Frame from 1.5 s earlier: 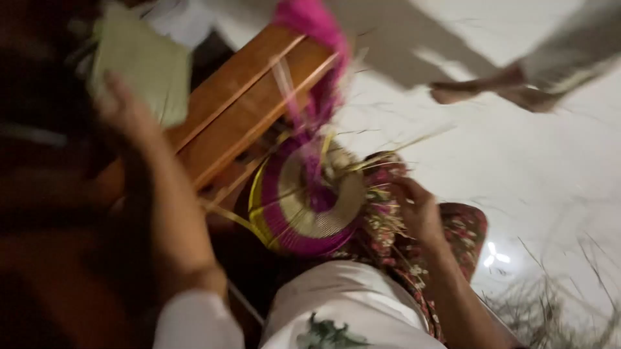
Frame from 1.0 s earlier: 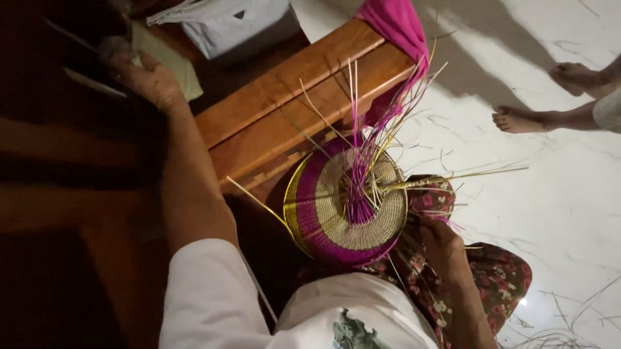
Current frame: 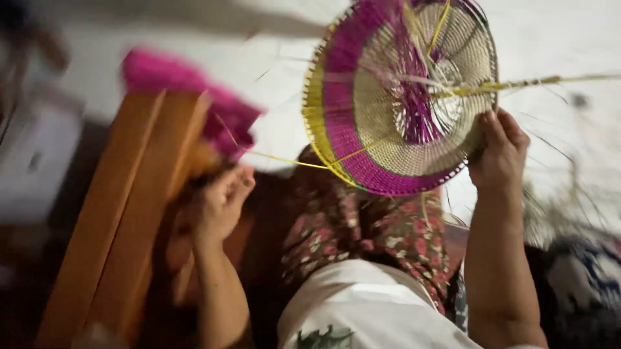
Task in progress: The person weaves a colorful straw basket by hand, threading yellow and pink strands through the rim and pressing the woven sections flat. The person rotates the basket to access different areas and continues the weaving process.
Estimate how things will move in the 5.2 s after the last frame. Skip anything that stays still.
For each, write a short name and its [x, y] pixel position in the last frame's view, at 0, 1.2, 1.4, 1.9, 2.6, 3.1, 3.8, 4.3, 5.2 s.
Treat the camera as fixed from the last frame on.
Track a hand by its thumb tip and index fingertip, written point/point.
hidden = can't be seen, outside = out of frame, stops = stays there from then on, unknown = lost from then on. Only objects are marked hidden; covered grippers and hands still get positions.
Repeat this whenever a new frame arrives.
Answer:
round pink, yellow and cream woven straw basket: [403, 97] [433, 102] [410, 124] [428, 106] [433, 88] [449, 101] [468, 109] [453, 107] [444, 104]
left hand: [249, 181]/[250, 171] [400, 180]/[395, 166] [382, 192]/[378, 181] [402, 188]/[397, 170] [400, 182]/[397, 164] [397, 180]/[395, 163] [402, 181]/[397, 157] [404, 176]/[399, 158] [398, 172]/[393, 160]
right hand: [487, 114]/[483, 115] [459, 178]/[455, 174] [449, 193]/[442, 190] [451, 191]/[449, 197] [458, 195]/[456, 202] [468, 191]/[466, 189] [458, 212]/[465, 223] [450, 200]/[448, 197] [452, 188]/[446, 196]

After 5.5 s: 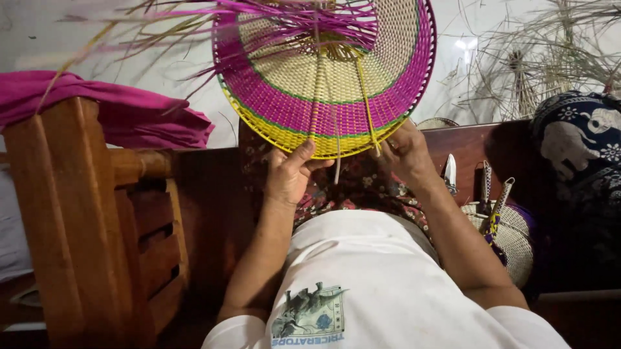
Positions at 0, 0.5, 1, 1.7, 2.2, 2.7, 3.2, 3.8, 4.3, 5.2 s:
round pink, yellow and cream woven straw basket: [324, 52] [272, 39] [294, 52] [302, 64] [328, 91] [322, 97] [325, 90] [335, 62] [310, 68] [237, 7]
left hand: [313, 141]/[307, 127] [291, 134]/[287, 123] [320, 145]/[303, 125] [311, 157]/[304, 144] [286, 157]/[274, 138] [274, 127]/[256, 92] [316, 145]/[269, 126] [268, 113]/[251, 85] [213, 93]/[193, 64] [163, 42]/[154, 9]
right hand: [367, 137]/[370, 126] [518, 100]/[502, 115] [358, 132]/[369, 132] [415, 106]/[416, 105] [426, 102]/[432, 99] [348, 132]/[352, 123] [350, 121]/[352, 116] [344, 118]/[345, 112] [413, 89]/[415, 88] [516, 57]/[512, 65]

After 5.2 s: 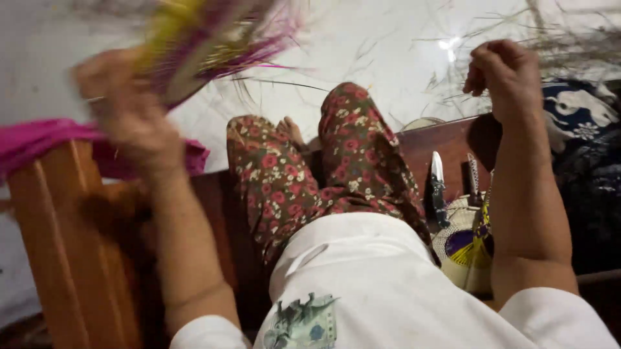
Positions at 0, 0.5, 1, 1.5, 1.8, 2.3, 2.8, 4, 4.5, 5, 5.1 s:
round pink, yellow and cream woven straw basket: [202, 41] [294, 132] [296, 62] [283, 82] [294, 98] [281, 113] [314, 94] [330, 123] [317, 121] [332, 115] [334, 115]
left hand: [137, 81]/[126, 52] [259, 157]/[267, 155] [286, 133]/[269, 118] [247, 139]/[253, 126] [243, 151]/[256, 140] [219, 150]/[224, 135] [297, 160]/[267, 125] [290, 242]/[268, 206] [280, 215]/[264, 177] [292, 207]/[284, 169] [295, 208]/[282, 166]
right hand: [475, 52]/[472, 59] [385, 125]/[386, 114] [359, 135]/[364, 120] [328, 173]/[318, 164] [332, 90]/[338, 59] [468, 119]/[480, 125] [365, 139]/[355, 129] [313, 150]/[309, 147] [314, 150]/[308, 168] [296, 157]/[300, 159] [300, 160]/[301, 158]

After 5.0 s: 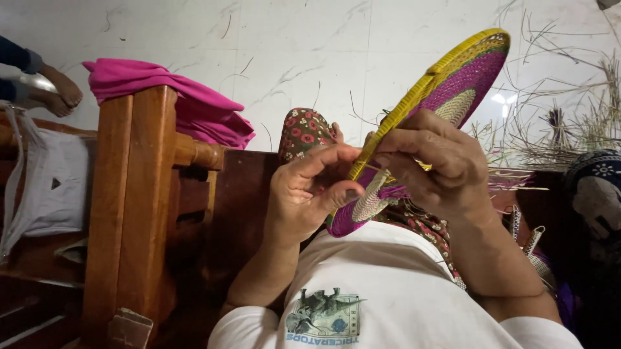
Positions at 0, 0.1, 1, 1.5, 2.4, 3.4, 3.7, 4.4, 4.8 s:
round pink, yellow and cream woven straw basket: [422, 118] [424, 118] [434, 123] [431, 123] [420, 127] [431, 124] [439, 124] [442, 129] [435, 128]
left hand: [360, 190]/[358, 156] [363, 191]/[358, 153] [361, 185]/[361, 154] [361, 186]/[364, 156] [359, 170]/[339, 124] [356, 171]/[346, 132] [362, 172]/[358, 136] [377, 174]/[371, 133] [370, 173]/[364, 135]
right hand: [376, 147]/[380, 150] [378, 151]/[381, 149] [393, 144]/[391, 148] [395, 143]/[388, 146] [384, 142]/[391, 140] [374, 176]/[386, 163] [380, 163]/[384, 168] [393, 163]/[393, 167] [382, 167]/[390, 163]

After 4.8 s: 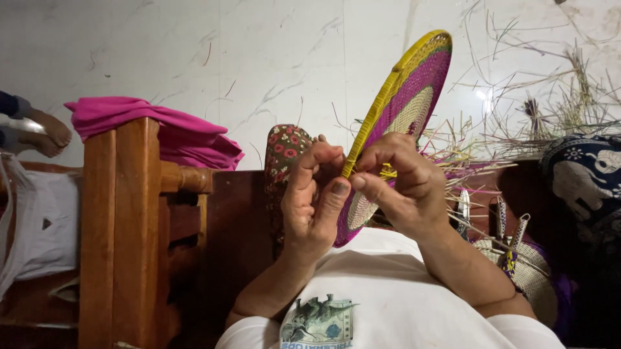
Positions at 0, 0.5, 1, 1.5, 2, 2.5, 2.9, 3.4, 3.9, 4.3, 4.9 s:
round pink, yellow and cream woven straw basket: [394, 134] [391, 134] [398, 129] [401, 126] [406, 127] [397, 129] [399, 128] [389, 129] [385, 129] [388, 131] [364, 146]
left hand: [339, 182]/[330, 147] [335, 178]/[326, 140] [344, 180]/[324, 137] [341, 180]/[325, 138] [346, 181]/[323, 136] [344, 171]/[327, 133] [342, 170]/[327, 131] [332, 162]/[325, 128] [328, 159]/[330, 137] [330, 168]/[330, 150] [307, 178]/[307, 175]
right hand: [351, 174]/[359, 170] [358, 165]/[354, 163] [357, 163]/[362, 158] [359, 167]/[354, 165] [356, 185]/[362, 170] [367, 174]/[369, 169] [371, 173]/[368, 179] [363, 207]/[369, 201] [352, 256]/[341, 251] [345, 170]/[354, 162] [328, 194]/[324, 193]

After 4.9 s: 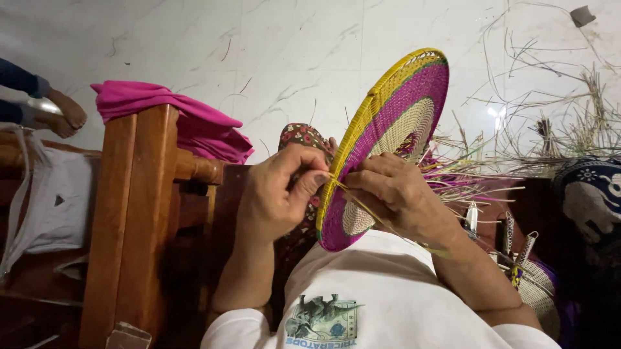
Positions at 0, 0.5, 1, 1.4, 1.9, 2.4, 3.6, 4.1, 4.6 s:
round pink, yellow and cream woven straw basket: [384, 147] [378, 156] [383, 153] [368, 145] [367, 135] [368, 132] [360, 131] [384, 135] [395, 119]
left hand: [326, 174]/[326, 171] [318, 188]/[316, 178] [77, 260]/[112, 253] [315, 191]/[306, 147] [302, 160]/[296, 126] [298, 154]/[293, 115] [294, 155]/[289, 127] [320, 175]/[323, 143] [347, 183]/[346, 148]
right hand: [345, 191]/[340, 190] [343, 204]/[339, 199] [352, 194]/[353, 190] [356, 197]/[355, 201] [365, 191]/[363, 187] [342, 224]/[329, 214] unknown

